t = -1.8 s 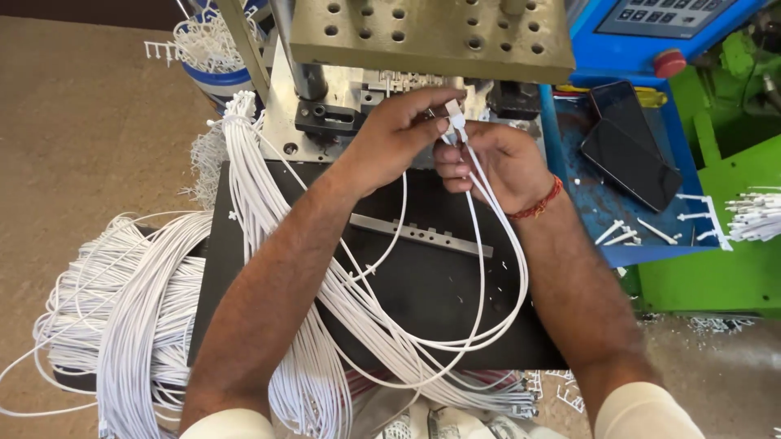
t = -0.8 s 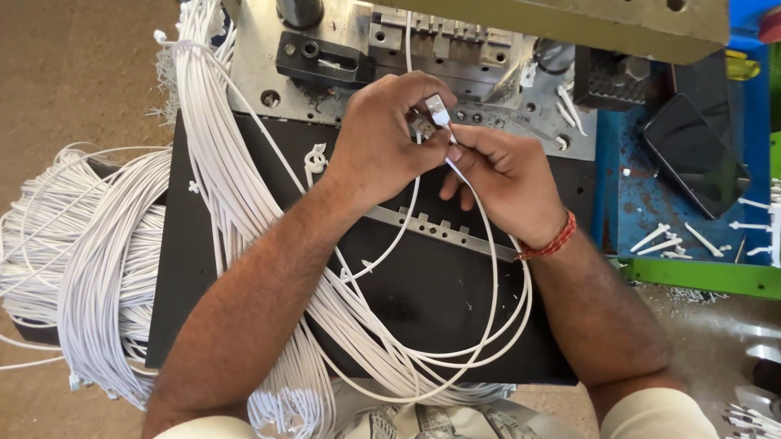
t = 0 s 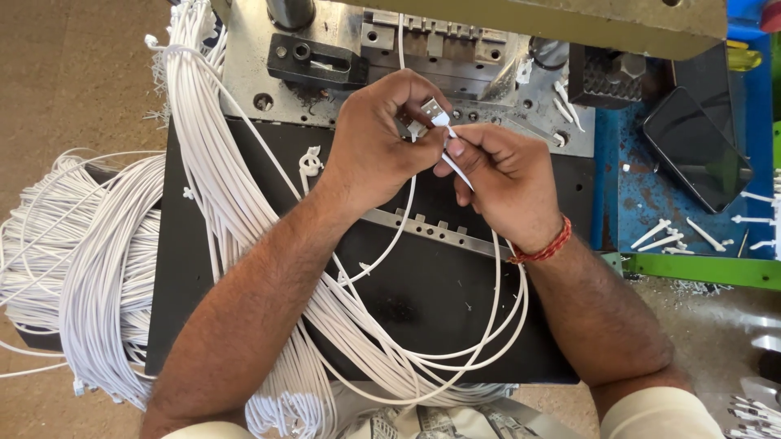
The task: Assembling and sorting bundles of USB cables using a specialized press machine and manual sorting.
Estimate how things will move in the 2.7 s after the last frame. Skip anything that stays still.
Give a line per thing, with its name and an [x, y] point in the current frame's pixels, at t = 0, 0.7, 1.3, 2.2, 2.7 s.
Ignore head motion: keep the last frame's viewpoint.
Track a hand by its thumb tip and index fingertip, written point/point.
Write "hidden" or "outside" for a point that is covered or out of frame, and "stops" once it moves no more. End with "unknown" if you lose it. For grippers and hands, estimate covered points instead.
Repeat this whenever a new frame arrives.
bunch of three white USB cables: [465, 179] [501, 271] [501, 204] [480, 207] [481, 205]
left hand: [445, 132]/[441, 109] [369, 70]/[372, 65] [441, 118]/[464, 64] [433, 112]/[454, 72] [361, 46]/[386, 9]
right hand: [452, 145]/[438, 143] [449, 169]/[436, 164] [486, 138]/[464, 138] [447, 151]/[444, 146] [463, 129]/[442, 135]

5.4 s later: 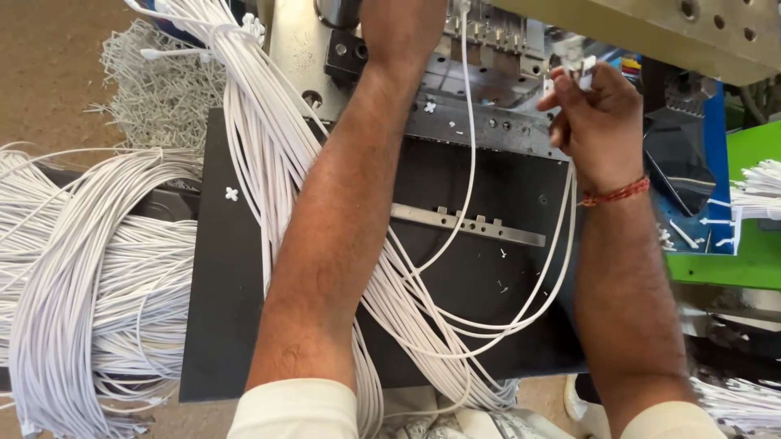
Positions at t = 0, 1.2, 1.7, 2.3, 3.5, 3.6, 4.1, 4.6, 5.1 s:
bunch of three white USB cables: [570, 195] [507, 148] [508, 147] [511, 151] [524, 229] [523, 231] [523, 235] [524, 227] [507, 235]
left hand: outside/[424, 2] [455, 26]/[452, 22] [419, 15]/outside [438, 13]/outside [448, 53]/[440, 43] [451, 52]/[440, 43] [451, 33]/[452, 30] [459, 42]/[462, 31] [455, 52]/[447, 45]
right hand: [561, 73]/[558, 82] [494, 39]/[488, 14] [495, 26]/[492, 3] [493, 23]/outside [494, 45]/[501, 44] [487, 45]/[495, 44] [476, 40]/[482, 36] [470, 74]/[476, 73] [477, 72]/[481, 47]

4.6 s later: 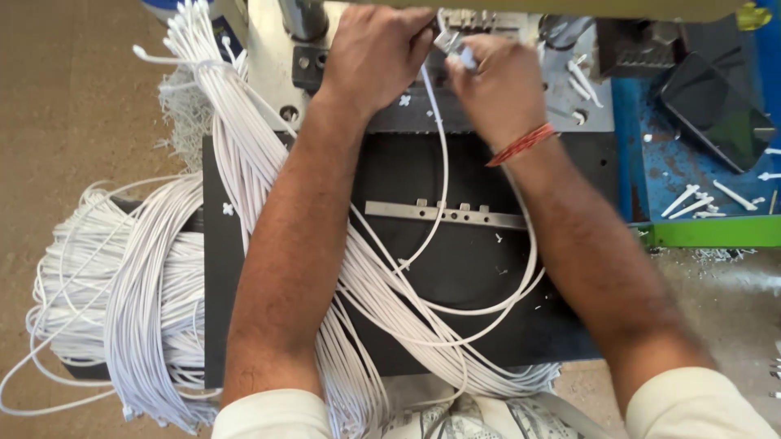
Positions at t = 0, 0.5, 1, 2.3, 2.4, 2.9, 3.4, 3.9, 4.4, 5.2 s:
bunch of three white USB cables: [527, 219] [511, 229] [513, 228] [507, 231] [507, 232] [512, 228] [520, 204] [524, 201] [503, 195] [506, 197]
left hand: [426, 30]/[429, 17] [428, 39]/[420, 32] [432, 18]/[422, 8] [392, 5]/outside [388, 6]/outside [394, 2]/outside outside [418, 17]/[424, 1] [406, 3]/outside [433, 23]/[433, 18]
right hand: [446, 62]/[454, 58] [454, 57]/[455, 28] [441, 77]/[452, 44] [458, 73]/[469, 48] [454, 73]/[464, 52] [456, 54]/[460, 48] [487, 65]/[490, 50] [497, 42]/[499, 46] [482, 59]/[485, 53] [481, 60]/[484, 54]

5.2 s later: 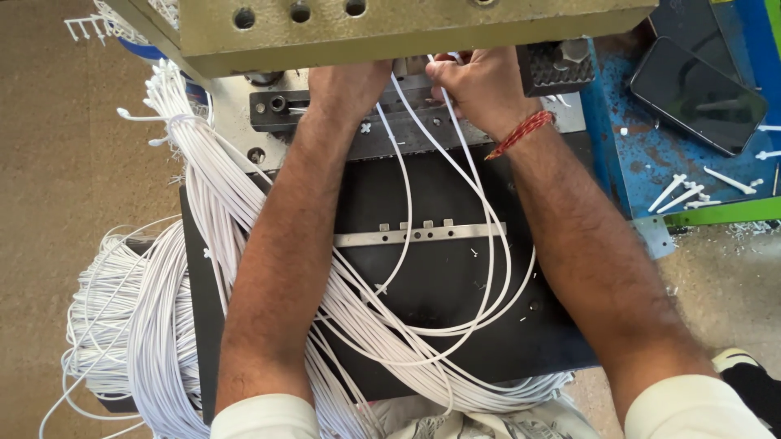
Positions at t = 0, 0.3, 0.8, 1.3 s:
left hand: [383, 37]/[383, 32] [391, 38]/[388, 32] [401, 36]/[390, 26] [394, 38]/[383, 27]
right hand: [431, 65]/[433, 59] [432, 60]/[436, 60] [437, 56]/[436, 60] [418, 66]/[414, 68]

